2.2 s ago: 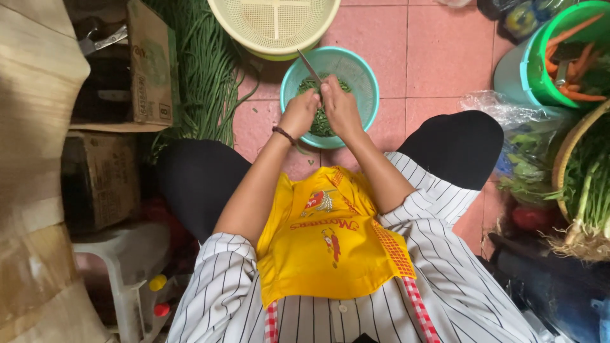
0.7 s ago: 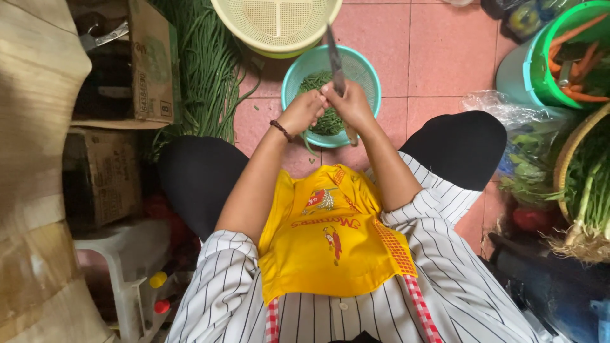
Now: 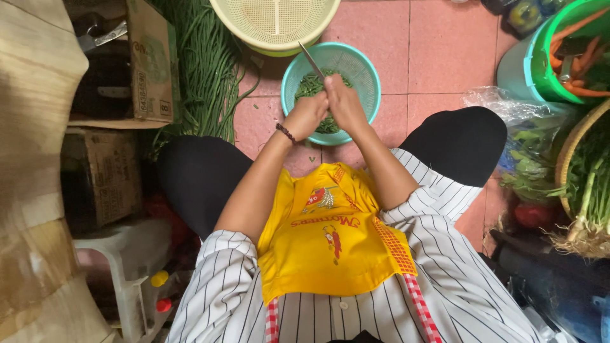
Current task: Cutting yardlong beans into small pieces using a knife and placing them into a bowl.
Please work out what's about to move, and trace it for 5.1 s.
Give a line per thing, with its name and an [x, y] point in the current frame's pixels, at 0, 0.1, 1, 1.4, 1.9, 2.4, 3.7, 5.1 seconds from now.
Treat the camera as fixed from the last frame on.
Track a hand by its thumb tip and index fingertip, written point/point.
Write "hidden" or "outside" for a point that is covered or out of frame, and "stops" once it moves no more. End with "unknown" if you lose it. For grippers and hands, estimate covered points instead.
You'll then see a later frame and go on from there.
kitchen knife: [320, 73] [323, 75] [317, 75] [330, 77] [345, 77] [318, 77] [320, 78] [329, 74]
small handful of short bean lengths: [317, 107] [317, 107] [315, 94] [318, 100] [316, 108] [317, 90] [316, 87] [317, 98]
left hand: [326, 99]/[325, 101] [327, 100]/[325, 101] [319, 92]/[321, 102] [329, 102]/[328, 103] [318, 95]/[326, 107] [317, 91]/[318, 101] [316, 84]/[319, 95] [318, 92]/[323, 100]
right hand: [330, 79]/[331, 88] [332, 77]/[333, 88] [324, 82]/[320, 80] [327, 80]/[331, 86] [330, 87]/[334, 85] [327, 83]/[320, 79] [326, 80]/[317, 75] [337, 74]/[325, 77]

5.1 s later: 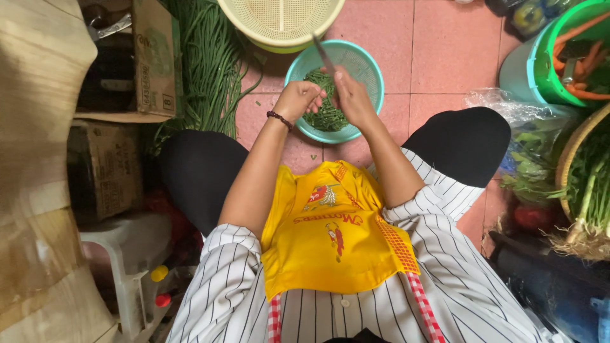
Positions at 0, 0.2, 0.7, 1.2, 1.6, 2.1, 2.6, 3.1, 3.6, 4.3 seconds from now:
kitchen knife: [331, 71] [327, 72] [353, 70] [354, 69] [346, 62] [323, 77] [319, 84] [369, 75] [406, 90] [418, 105]
loose bundle of yardlong beans: hidden hidden hidden hidden hidden hidden hidden [220, 124] [243, 129] [266, 111]
left hand: [319, 89]/[324, 97] [329, 96]/[329, 106] [324, 90]/[327, 97] [330, 90]/[326, 86] [328, 88]/[330, 91] [327, 90]/[328, 96] [323, 103]/[321, 104] [225, 142]/[216, 143] [252, 146]/[234, 142] [287, 140]/[251, 132]
right hand: [339, 70]/[327, 73] [335, 75]/[333, 87] [334, 77]/[339, 79] [335, 76]/[338, 78] [339, 72]/[339, 72] [327, 83]/[331, 91] [323, 88]/[325, 100] [356, 74]/[359, 78] [392, 94]/[401, 90] [408, 108]/[417, 111]

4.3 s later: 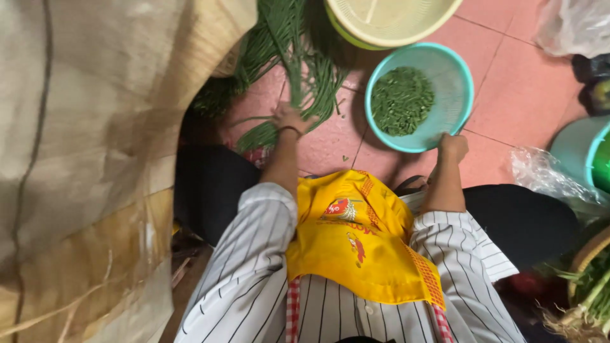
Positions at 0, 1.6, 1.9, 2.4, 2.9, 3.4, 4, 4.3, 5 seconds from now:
kitchen knife: [456, 133] [453, 137] [451, 143] [448, 143] [444, 149] [440, 154] [443, 141] [465, 107] [370, 86]
loose bundle of yardlong beans: [307, 84] [349, 94] [353, 99] [351, 95] [344, 103] [338, 109] [325, 121] [327, 126] [327, 126]
handful of several yardlong beans: hidden hidden hidden hidden hidden hidden hidden [320, 78] [352, 83]
left hand: [316, 120]/[283, 98] [319, 104]/[314, 101] [282, 108]/[277, 98] [345, 102]/[341, 93] [279, 11]/outside [336, 112]/[358, 108] [316, 123]/[319, 116] [317, 96]/[321, 93] [345, 99]/[339, 87]
right hand: [445, 133]/[451, 139] [445, 127]/[444, 134] [446, 132]/[443, 141] [443, 131]/[439, 136] [438, 138]/[436, 143] [437, 144]/[439, 147] [444, 130]/[448, 135] [456, 100]/[466, 98] [353, 89]/[352, 100]

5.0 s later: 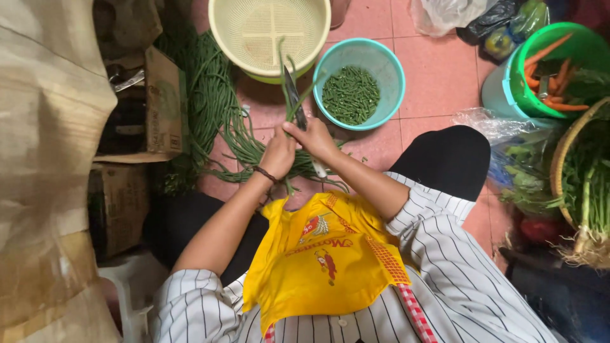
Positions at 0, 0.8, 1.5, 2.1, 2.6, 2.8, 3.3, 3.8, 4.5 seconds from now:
kitchen knife: [300, 118] [304, 126] [341, 91] [341, 88] [327, 93] [327, 94] [329, 92] [319, 95] [318, 96]
handful of several yardlong beans: [288, 122] [256, 102] [306, 111] [305, 116] [302, 124] [297, 119] [295, 122] [290, 122] [293, 132]
left hand: [291, 137]/[282, 130] [266, 101]/[268, 96] [309, 114]/[313, 106] [307, 120]/[304, 95] [303, 117]/[304, 100] [302, 114]/[305, 108] [298, 110]/[302, 109] [292, 110]/[293, 108] [295, 122]/[303, 122]
right hand: [286, 126]/[293, 135] [287, 134]/[289, 135] [326, 91]/[321, 96] [318, 93]/[320, 89] [303, 105]/[305, 99] [304, 103]/[302, 93] [307, 102]/[305, 88] [305, 102]/[299, 90] [300, 108]/[297, 99]

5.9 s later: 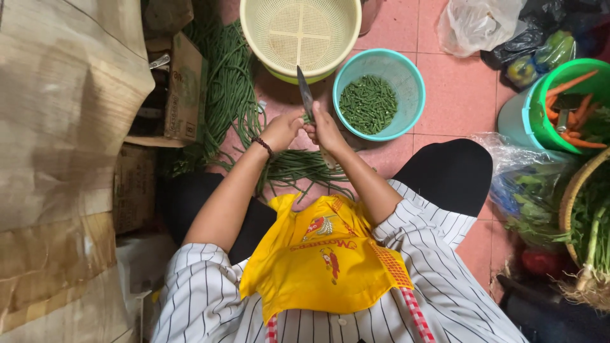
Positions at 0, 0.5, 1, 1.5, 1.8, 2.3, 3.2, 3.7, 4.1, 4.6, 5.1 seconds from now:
kitchen knife: [310, 109] [306, 109] [310, 116] [323, 117] [339, 104] [383, 114] [371, 110] [368, 103] [353, 102] [375, 104] [351, 103]
teal plastic colander bowl: [378, 94] [378, 94] [378, 94] [361, 109] [359, 119] stops
handful of several yardlong beans: [292, 127] [291, 125] [284, 116] [287, 109] [306, 132] [339, 120] [335, 134] [329, 126] [333, 125] [330, 137] [326, 126]
left hand: [301, 121]/[307, 115] [299, 119]/[301, 115] [294, 114]/[287, 113] [295, 109]/[291, 108] [324, 122]/[317, 130] [349, 116]/[345, 119] [354, 128]/[347, 130] [347, 117]/[345, 123] [348, 117]/[351, 116] [353, 124]/[350, 131] [344, 115]/[340, 120]
right hand: [315, 104]/[306, 122] [313, 107]/[307, 117] [307, 123]/[312, 125] [324, 121]/[326, 121] [327, 102]/[327, 113] [390, 101]/[370, 99] [363, 106]/[364, 116] [373, 101]/[365, 95] [360, 104]/[354, 108] [359, 106]/[363, 112] [360, 104]/[350, 96]

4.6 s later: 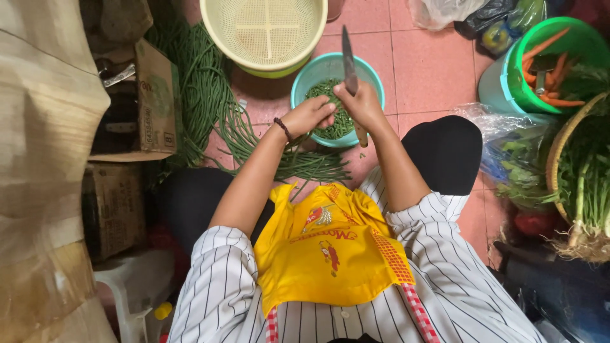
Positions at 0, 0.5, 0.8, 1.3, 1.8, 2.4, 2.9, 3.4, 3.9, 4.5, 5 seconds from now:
kitchen knife: [352, 84] [326, 86] [322, 84] [348, 85] [329, 83] [333, 85] [354, 83] [329, 83] [327, 88] [355, 87] [326, 90]
handful of several yardlong beans: [312, 124] [307, 113] [309, 108] [318, 107] [305, 117] [315, 125] [307, 124] [307, 121] [314, 118] [313, 122] [311, 112]
left hand: [333, 107]/[331, 115] [323, 100]/[320, 106] [325, 100]/[322, 102] [332, 104]/[323, 89] [319, 94]/[320, 100] [334, 109]/[331, 112] [328, 108]/[329, 114] [319, 98]/[326, 106] [329, 111]/[333, 113] [330, 115]/[327, 120] [324, 106]/[323, 105]
right hand: [336, 87]/[341, 94] [335, 86]/[325, 79] [329, 89]/[326, 87] [332, 89]/[336, 97] [341, 81]/[330, 73] [340, 83]/[338, 94] [338, 85]/[338, 88] [337, 84]/[325, 75] [334, 89]/[334, 93] [335, 93]/[340, 97] [334, 92]/[326, 86]

